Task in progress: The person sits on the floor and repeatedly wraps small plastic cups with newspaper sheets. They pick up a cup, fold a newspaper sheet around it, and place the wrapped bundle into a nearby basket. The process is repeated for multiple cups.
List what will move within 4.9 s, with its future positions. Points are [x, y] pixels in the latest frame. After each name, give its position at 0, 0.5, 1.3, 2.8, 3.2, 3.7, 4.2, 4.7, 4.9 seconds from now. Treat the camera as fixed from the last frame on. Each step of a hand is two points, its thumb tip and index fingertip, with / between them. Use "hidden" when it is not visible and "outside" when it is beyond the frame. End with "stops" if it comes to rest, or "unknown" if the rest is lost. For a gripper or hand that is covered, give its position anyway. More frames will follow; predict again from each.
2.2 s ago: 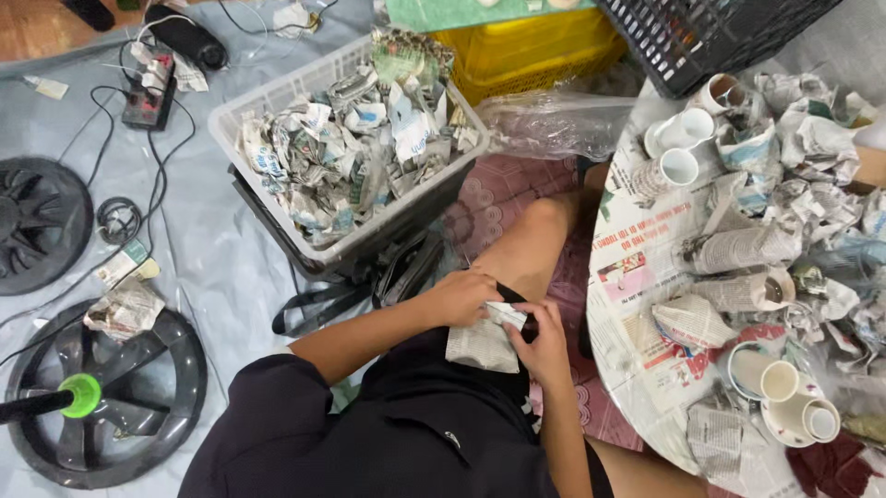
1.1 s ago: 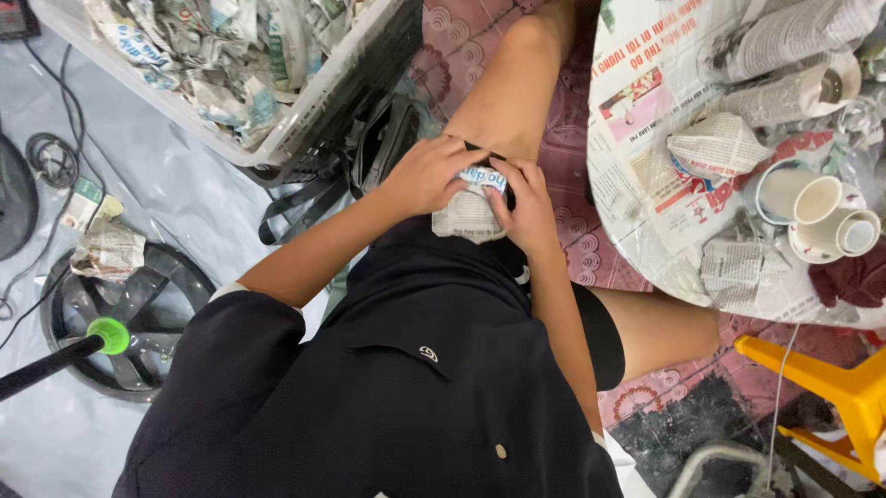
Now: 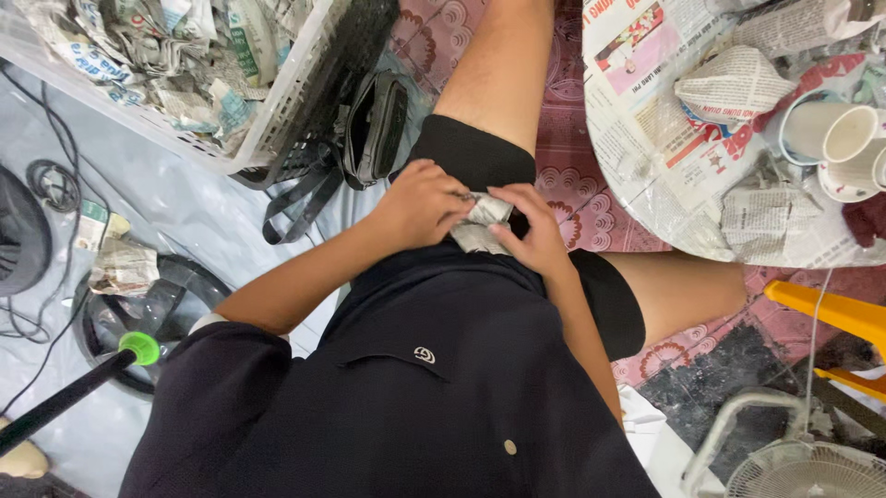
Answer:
small newspaper-wrapped bundle: [480, 221] [477, 236] [546, 208] hidden hidden hidden hidden hidden hidden
left hand: [460, 219]/[466, 210] [455, 247]/[472, 236] [515, 208]/[533, 182] [605, 193]/[615, 186] [593, 182]/[598, 176] [427, 56]/[426, 26] [267, 22]/outside [207, 13]/[189, 14] [226, 6]/outside
right hand: [490, 227]/[492, 193] [500, 240]/[496, 233] [590, 224]/[576, 204] [859, 83]/outside outside [472, 108]/[449, 90] [308, 202]/[282, 184] [339, 207]/[317, 185] [400, 187]/[388, 166]

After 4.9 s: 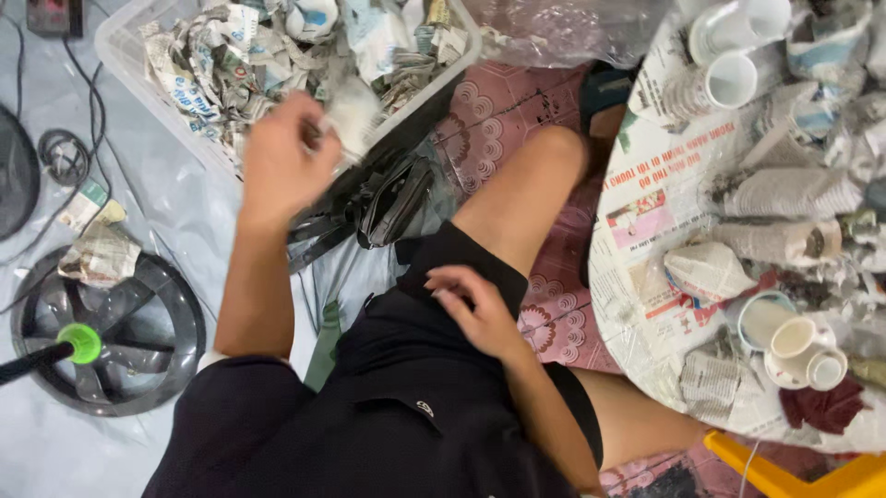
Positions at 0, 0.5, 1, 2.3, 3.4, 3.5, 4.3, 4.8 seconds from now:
newspaper sheet with blue headline: [349, 118] [612, 323] [591, 293] [565, 270] [592, 278] [604, 279] [612, 291] [600, 290]
left hand: [334, 135]/[322, 127] [589, 354]/[582, 339] [590, 310]/[611, 284] [574, 252]/[576, 259] [583, 231]/[586, 226] [577, 218]/[579, 210] [599, 347]/[632, 306] [579, 285]/[576, 303]
right hand: [440, 296]/[432, 274] [614, 336]/[604, 295] [591, 303]/[577, 280] [572, 296]/[570, 290] [618, 328]/[615, 312] [622, 334]/[620, 315] [636, 368]/[604, 312] [583, 310]/[598, 308]

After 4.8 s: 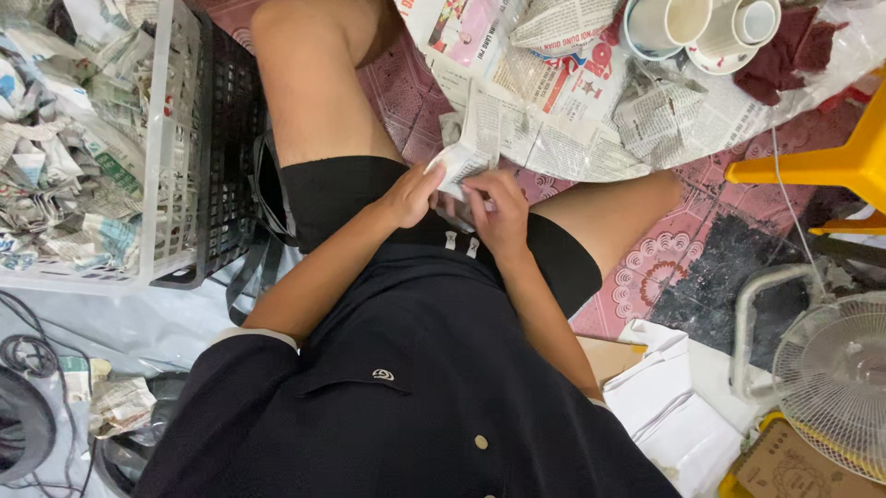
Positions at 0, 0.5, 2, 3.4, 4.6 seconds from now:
newspaper sheet with blue headline: [464, 155] [445, 142] [332, 172] [372, 155] [349, 144]
cream-colored cup: [680, 21] [680, 21] [680, 21] [691, 33] [574, 129]
left hand: [437, 165]/[461, 183] [433, 171]/[461, 180] [405, 191]/[375, 124] [430, 183]/[437, 167] [416, 183]/[427, 169]
right hand: [461, 185]/[467, 175] [461, 193]/[468, 189] [430, 183]/[452, 131] [662, 49]/[726, 16] [620, 101]/[626, 78]

